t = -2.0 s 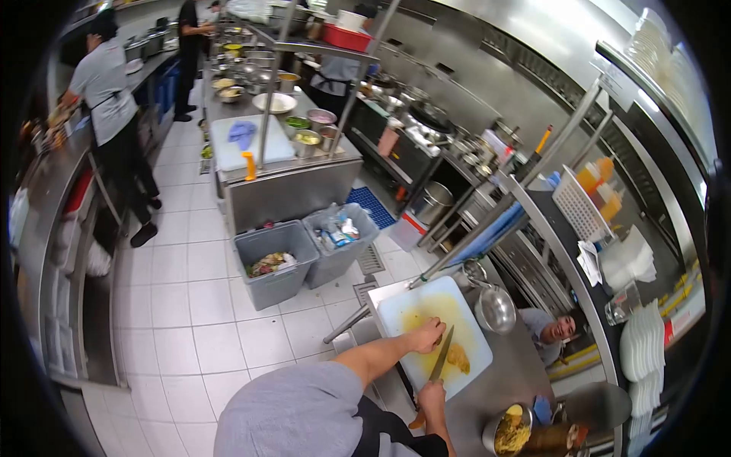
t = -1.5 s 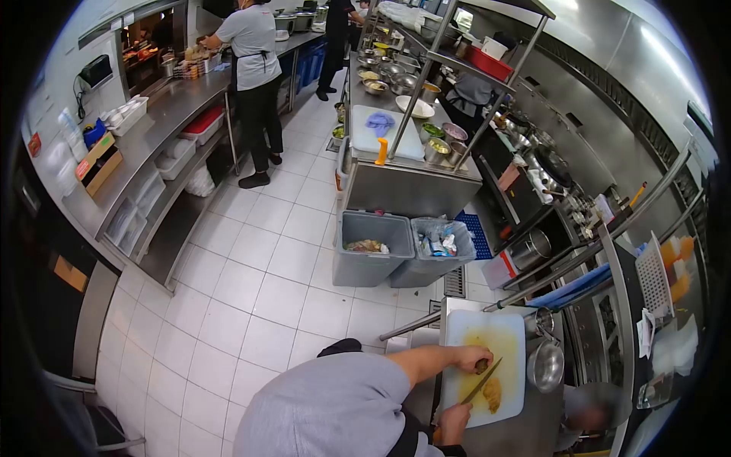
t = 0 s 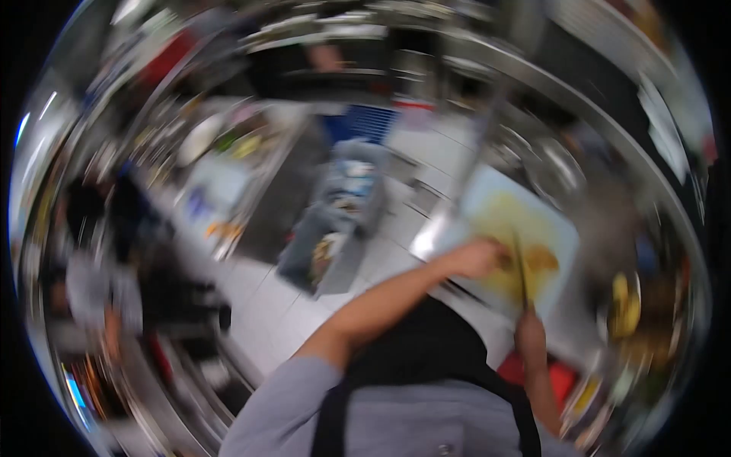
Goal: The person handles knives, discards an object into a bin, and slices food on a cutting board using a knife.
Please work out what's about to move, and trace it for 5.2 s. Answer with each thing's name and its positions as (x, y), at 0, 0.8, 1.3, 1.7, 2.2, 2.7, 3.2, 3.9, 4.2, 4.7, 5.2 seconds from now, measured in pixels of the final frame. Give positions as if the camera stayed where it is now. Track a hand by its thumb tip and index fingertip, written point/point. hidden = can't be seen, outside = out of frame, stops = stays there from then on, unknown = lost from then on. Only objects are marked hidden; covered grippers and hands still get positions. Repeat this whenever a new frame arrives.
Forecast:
chef's knife with orange handle: (524, 288) (537, 279) (529, 283) (519, 287) (517, 290) (518, 290) (516, 281) (527, 278) (522, 272) (512, 283) (511, 267)
chunk of greenish-brown pickled vegetable: (503, 259) hidden hidden (501, 239) (500, 242) (499, 244) (498, 247) stops
left hand: (493, 268)/(509, 253) (523, 266)/(532, 242) (526, 267)/(528, 241) (526, 271)/(524, 244) (508, 241)/(522, 235) (513, 244)/(524, 238) (495, 237)/(498, 229) (501, 254)/(503, 242) stops
right hand: (522, 316)/(526, 308) (529, 302)/(544, 293) (522, 305)/(534, 299) (510, 309)/(520, 305) (511, 309)/(519, 307) (511, 309)/(520, 306) (514, 311)/(518, 305) (524, 305)/(529, 302) (520, 300)/(524, 297) (513, 318)/(518, 308) (512, 295)/(514, 291)

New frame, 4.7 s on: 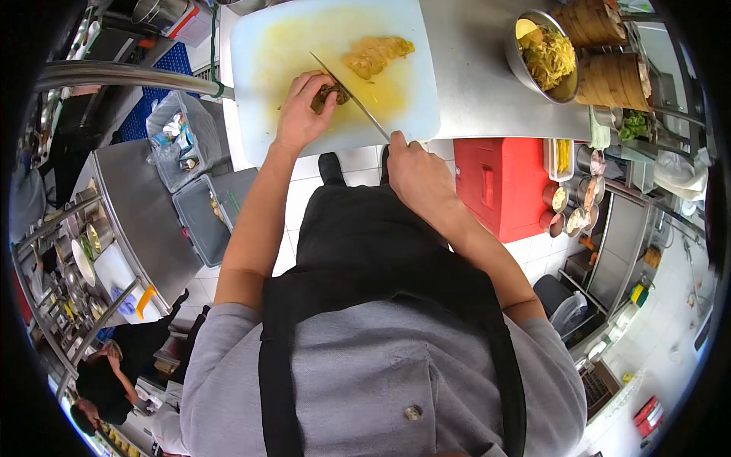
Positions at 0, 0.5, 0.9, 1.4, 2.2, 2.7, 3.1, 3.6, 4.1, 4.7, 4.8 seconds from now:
chef's knife with orange handle: (372, 120) (356, 102) (383, 133) (379, 117) (414, 153) (436, 145) (407, 136) (378, 131) (345, 95) (376, 126) (384, 126)
left hand: (332, 95)/(330, 81) (332, 95)/(330, 80) (332, 94)/(331, 80) (322, 82)/(319, 73) (336, 80)/(334, 70) (354, 66)/(350, 59) (329, 98)/(321, 85) stops
right hand: (402, 162)/(403, 144) (381, 135)/(383, 126) (407, 170)/(408, 156) (408, 150)/(407, 137) (432, 158)/(434, 181) (452, 151)/(456, 174) (426, 164)/(432, 159) (407, 172)/(408, 157) (373, 126)/(373, 117) (403, 160)/(403, 149) (410, 157)/(414, 148)

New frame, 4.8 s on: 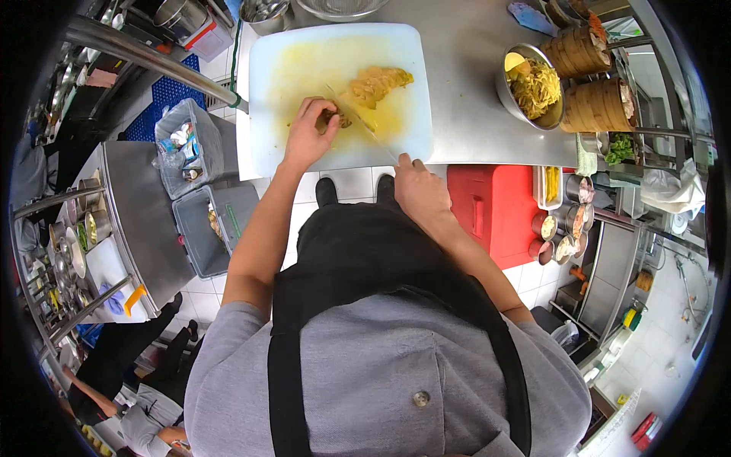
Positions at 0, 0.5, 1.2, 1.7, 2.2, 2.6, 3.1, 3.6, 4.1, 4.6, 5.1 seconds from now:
chef's knife with orange handle: (383, 147) (387, 124) (381, 139) (379, 142) (391, 138) (379, 148) (375, 148) (377, 151) (380, 138) (384, 132) (364, 134)
chunk of greenish-brown pickled vegetable: (332, 119) hidden hidden hidden (332, 117) (334, 121) (334, 121) (335, 120) (339, 116) (346, 113) (336, 118)
left hand: (336, 118)/(332, 108) (367, 123)/(367, 99) (348, 107)/(354, 97) (354, 115)/(352, 111) (330, 112)/(328, 102) (337, 121)/(333, 108) (337, 120)/(334, 107) (338, 119)/(336, 107) (330, 111)/(329, 99) (351, 121)/(337, 97) (344, 131)/(330, 107)
right hand: (404, 177)/(409, 169) (406, 147)/(412, 135) (399, 160)/(404, 151) (391, 166)/(401, 152) (396, 161)/(408, 156) (402, 184)/(402, 167) (398, 183)/(399, 166) (397, 182)/(397, 171) (394, 161)/(405, 148) (393, 155)/(403, 146) (387, 163)/(386, 153)

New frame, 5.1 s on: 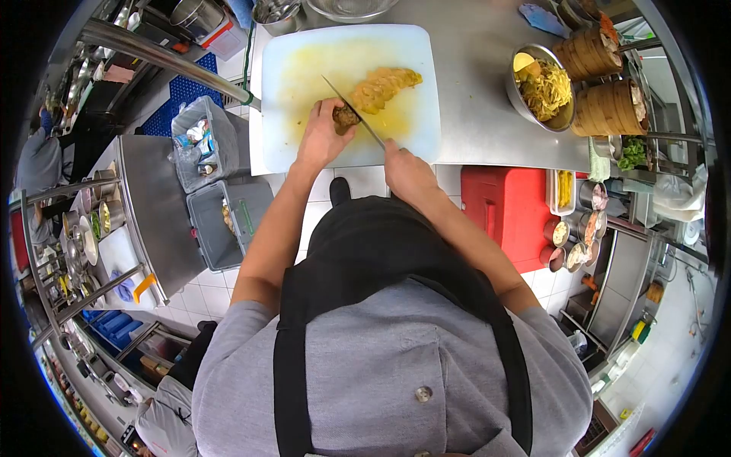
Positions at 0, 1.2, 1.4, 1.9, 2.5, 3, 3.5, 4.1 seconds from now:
chef's knife with orange handle: (372, 133) (427, 166) (435, 169) (388, 161) (366, 151) (360, 138) (368, 146) (386, 130)
chunk of greenish-brown pickled vegetable: (345, 117) (323, 132) (323, 132) (317, 128) (332, 124) (332, 123) (334, 122) (336, 119)
left hand: (352, 129)/(339, 106) (354, 107)/(359, 99) (356, 100)/(359, 95) (316, 136)/(310, 117) (336, 129)/(334, 115) (337, 127)/(335, 113) (339, 127)/(337, 113) (337, 111)/(340, 96)
right hand: (394, 161)/(394, 152) (440, 191)/(447, 193) (446, 195)/(452, 199) (405, 187)/(413, 186) (390, 189)/(392, 173) (380, 172)/(383, 157) (387, 181)/(389, 169) (408, 161)/(411, 149)

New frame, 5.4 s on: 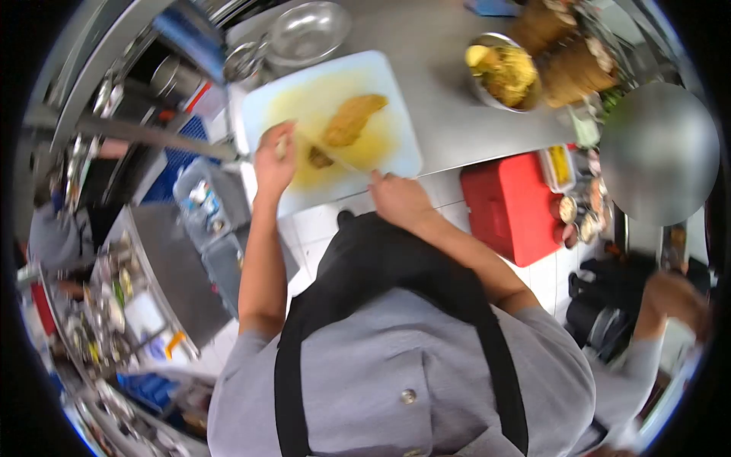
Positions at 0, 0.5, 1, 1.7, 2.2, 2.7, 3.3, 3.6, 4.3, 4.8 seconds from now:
chef's knife with orange handle: (356, 168) (353, 158) (347, 169) (351, 180) (354, 187) (351, 190) (325, 160) (357, 196) (352, 190) (353, 198)
left hand: (288, 139)/(290, 126) (319, 170)/(308, 150) (317, 174)/(308, 153) (318, 169)/(310, 153) (317, 166)/(311, 152) (317, 164)/(311, 151) (315, 164)/(310, 150) (316, 164)/(311, 150) (318, 139)/(318, 130) (325, 139)/(321, 135)
right hand: (373, 192)/(380, 184) (369, 188)/(374, 181) (356, 198)/(366, 193) (369, 223)/(371, 208) (377, 216)/(376, 202) (374, 223)/(375, 206) (349, 190)/(349, 178) (375, 222)/(377, 214) (364, 213)/(374, 204) (365, 223)/(376, 216)

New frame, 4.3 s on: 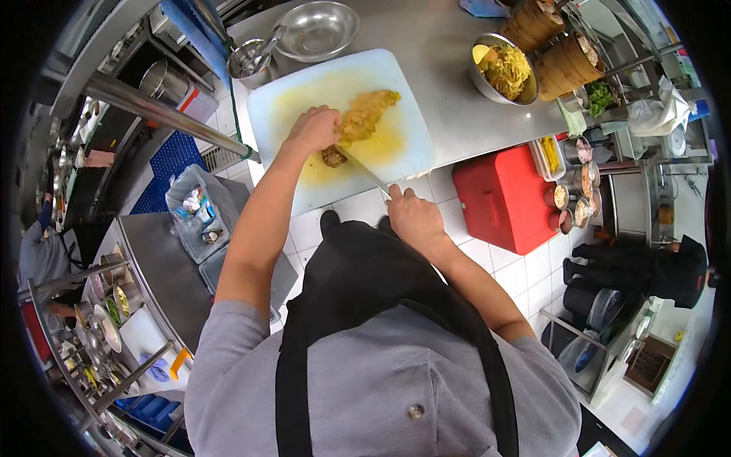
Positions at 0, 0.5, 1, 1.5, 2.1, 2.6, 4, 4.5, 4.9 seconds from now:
chef's knife with orange handle: (377, 182) (380, 189) (417, 211) (435, 206) (423, 205) (409, 208) (378, 185) (347, 157) (382, 190)
left hand: (334, 134)/(334, 125) (342, 134)/(336, 130) (339, 145)/(333, 136) (334, 126)/(327, 127) (335, 137)/(334, 131) (338, 136)/(336, 133) (336, 160)/(329, 146) stops
right hand: (391, 204)/(400, 194) (395, 213)/(404, 206) (428, 234)/(438, 230) (443, 228)/(451, 229) (434, 226)/(441, 232) (422, 218)/(425, 235) (401, 212)/(404, 203) (375, 184)/(374, 178) (403, 214)/(403, 206)

